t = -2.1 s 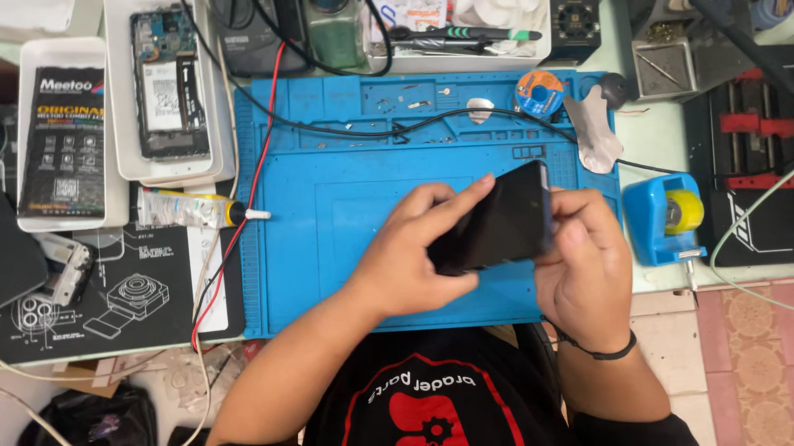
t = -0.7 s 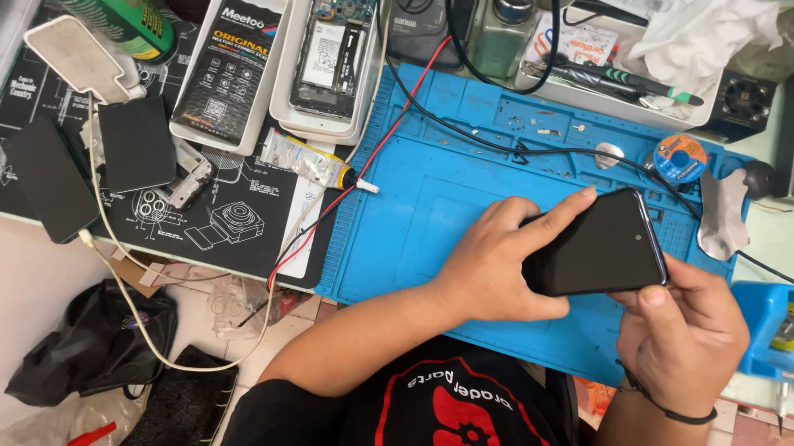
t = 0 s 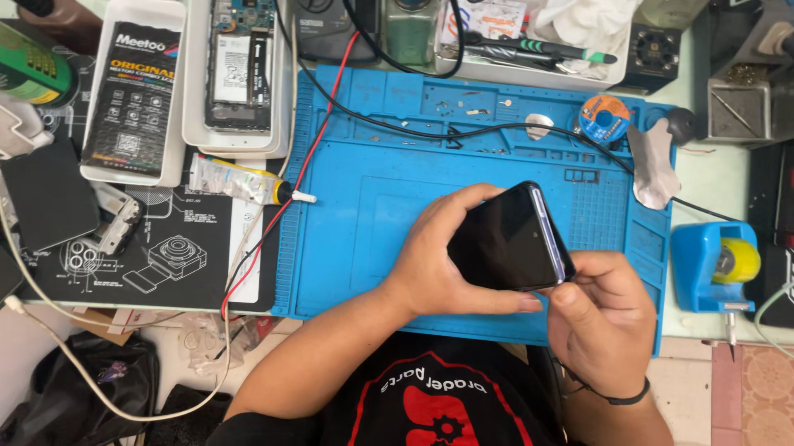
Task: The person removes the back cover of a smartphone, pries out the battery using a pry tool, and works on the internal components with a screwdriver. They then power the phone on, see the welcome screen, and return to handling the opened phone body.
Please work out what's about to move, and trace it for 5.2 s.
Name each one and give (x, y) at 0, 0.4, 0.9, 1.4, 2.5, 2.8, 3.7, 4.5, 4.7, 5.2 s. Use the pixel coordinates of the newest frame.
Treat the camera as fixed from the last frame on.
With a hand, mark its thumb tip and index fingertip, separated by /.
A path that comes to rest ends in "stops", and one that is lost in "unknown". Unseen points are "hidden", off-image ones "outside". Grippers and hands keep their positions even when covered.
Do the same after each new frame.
purple smartphone: (509, 240) (460, 322) (404, 271) (381, 231) (445, 173) (440, 172) (432, 180) (420, 216) (417, 208) (402, 163)
black phone case with red and blue striped back: (516, 240) (468, 315) (417, 264) (402, 230) (456, 184) (451, 183) (443, 190) (436, 220) (435, 214) (421, 172)
left hand: (526, 309)/(494, 196) (454, 365)/(464, 278) (394, 339)/(311, 214) (412, 241)/(324, 147) (483, 176)/(397, 74) (481, 172)/(390, 73) (456, 198)/(384, 68) (459, 258)/(393, 102) (454, 254)/(386, 94) (428, 182)/(351, 63)
right hand: (565, 294)/(565, 273) (534, 343)/(520, 300) (494, 321)/(490, 294) (431, 327)/(433, 284) (480, 280)/(486, 230) (476, 291)/(478, 224) (468, 301)/(468, 240) (453, 199)/(456, 162) (451, 184)/(455, 160) (445, 272)/(441, 203)

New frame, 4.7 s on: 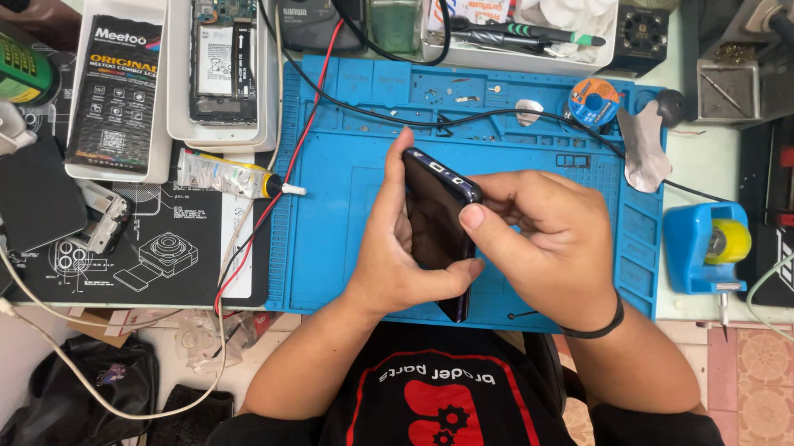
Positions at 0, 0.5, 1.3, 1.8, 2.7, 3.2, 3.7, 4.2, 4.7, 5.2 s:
purple smartphone: (439, 229) (420, 187) (444, 180) (455, 193) (419, 214) (416, 245) (434, 209) (525, 212) (520, 182) (538, 178)
black phone case with red and blue striped back: (450, 229) (434, 192) (465, 184) (494, 168) (488, 83) (167, 102) (161, 83) stops
lavender phone back cover: hidden hidden hidden (457, 190) (421, 213) (417, 245) hidden hidden hidden hidden
left hand: (473, 267)/(407, 129) (447, 205)/(371, 98) (472, 194)/(396, 98) (467, 207)/(450, 119) (416, 204)/(430, 188) (393, 200)/(425, 206) (408, 182)/(369, 146) (502, 236)/(502, 188) (535, 217)/(511, 131) (551, 209)/(522, 124)
right hand: (469, 209)/(472, 188) (462, 282)/(456, 219) (488, 246)/(479, 202) (539, 217)/(525, 191) (519, 149)/(521, 75) (120, 81)/(143, 73) (449, 291)/(457, 193) (574, 199)/(564, 197) (562, 211)/(558, 206) (579, 208)/(574, 207)

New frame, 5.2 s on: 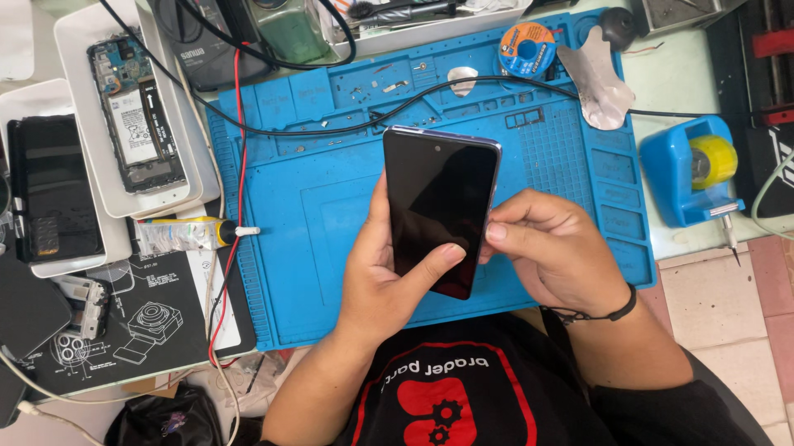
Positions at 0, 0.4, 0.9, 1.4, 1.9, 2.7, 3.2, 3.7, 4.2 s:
purple smartphone: (439, 211) (457, 205) (460, 212) (427, 212) (441, 210) (458, 205) (464, 218) (462, 224) (460, 236)
left hand: (454, 250)/(399, 160) (472, 246)/(407, 162) (471, 250)/(409, 169) (453, 244)/(397, 167) (468, 236)/(427, 166) (454, 239)/(420, 174) (459, 253)/(453, 207) (460, 250)/(398, 159) (448, 244)/(429, 167)
right hand: (500, 229)/(495, 228) (515, 219)/(509, 219) (514, 221)/(511, 220) (483, 225)/(480, 224) (491, 219)/(486, 218) (492, 229)/(487, 193) (461, 277)/(455, 188) (462, 288)/(454, 192) (465, 305)/(456, 200)

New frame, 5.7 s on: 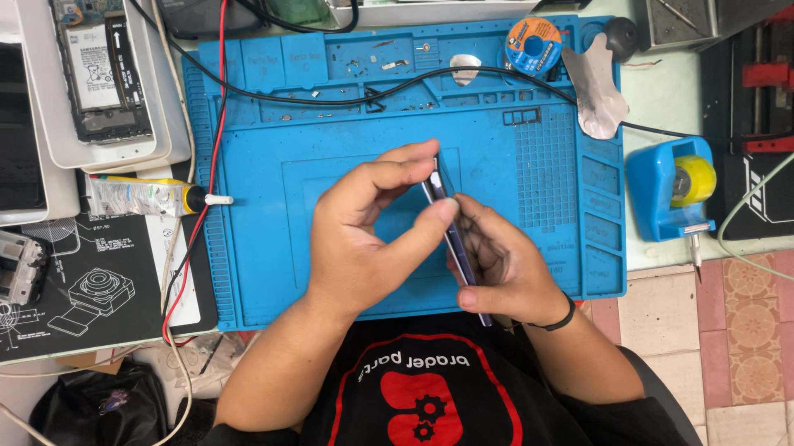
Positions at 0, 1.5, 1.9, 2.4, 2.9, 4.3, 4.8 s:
purple smartphone: (457, 238) (463, 228) (455, 231) (465, 220) (467, 214) (517, 194) (539, 198)
lavender phone back cover: (452, 238) (452, 228) (433, 232) (428, 225) (428, 228) (427, 193) (371, 189)
left hand: (442, 212)/(425, 178) (453, 244)/(392, 132) (452, 256)/(412, 141) (454, 246)/(402, 136) (460, 242)/(401, 135) (462, 293)/(424, 157) (400, 259)/(421, 190)
right hand: (465, 303)/(456, 194) (471, 293)/(450, 194) (465, 292)/(443, 196) (481, 279)/(448, 198) (470, 278)/(452, 191) (495, 254)/(484, 163) (554, 254)/(486, 171)

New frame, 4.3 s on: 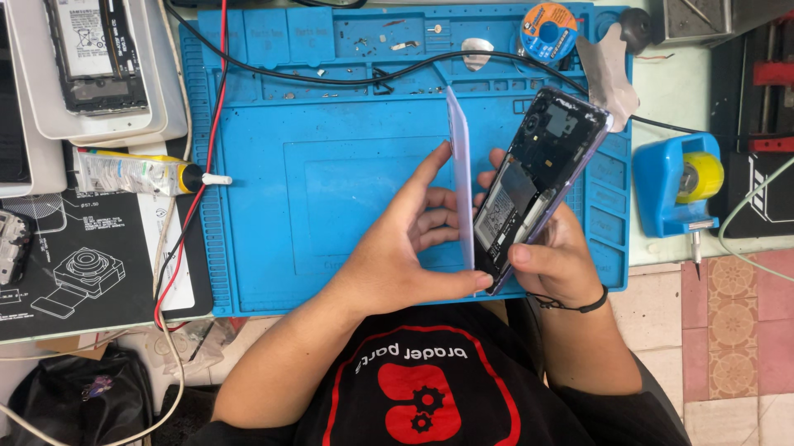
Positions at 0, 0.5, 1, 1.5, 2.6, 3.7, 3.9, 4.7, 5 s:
purple smartphone: (538, 188) (563, 193) (555, 190) (573, 173) (482, 222) (476, 240) (477, 241) (469, 251) (468, 250)
lavender phone back cover: (462, 183) (401, 177) (413, 160) outside (11, 130) stops
left hand: (482, 286)/(445, 148) (418, 251)/(439, 182) (415, 216)/(428, 167) outside (441, 289)/(393, 187) (470, 282)/(460, 247) (470, 275)/(462, 249) (457, 220)/(422, 188) (450, 224)/(415, 191)
right hand: (517, 248)/(503, 157) (578, 249)/(506, 164) (602, 221)/(520, 170) (615, 202)/(541, 143) (518, 261)/(455, 220) (494, 305)/(471, 247) (494, 305)/(473, 248) (497, 313)/(456, 250) (504, 293)/(457, 247)

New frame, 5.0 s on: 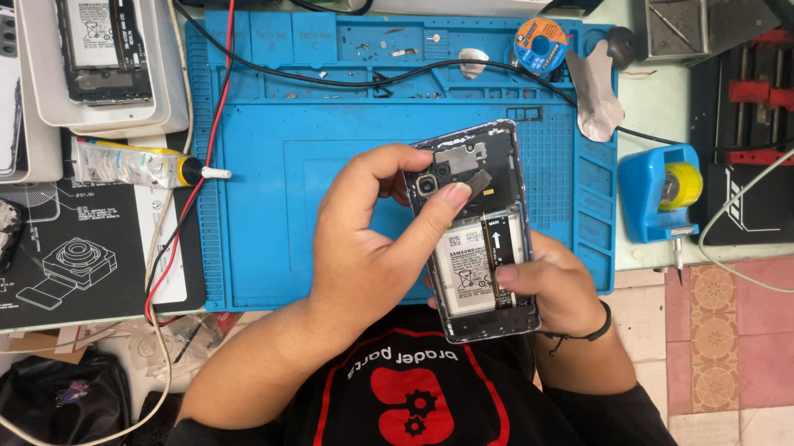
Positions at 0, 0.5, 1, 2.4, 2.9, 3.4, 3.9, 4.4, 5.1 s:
purple smartphone: (471, 232) (440, 229) (432, 224) (430, 225) (423, 228) (425, 223) (419, 219) stops
left hand: (456, 199)/(421, 164) (448, 217)/(414, 174) (429, 213)/(390, 205) (396, 268)/(375, 199) (391, 270)/(374, 206) (394, 266)/(381, 204) (399, 263)/(390, 208) (395, 261)/(385, 205) (432, 268)/(424, 219)
right hand: (507, 278)/(458, 235) (470, 260)/(459, 208) (451, 249)/(448, 178) unknown

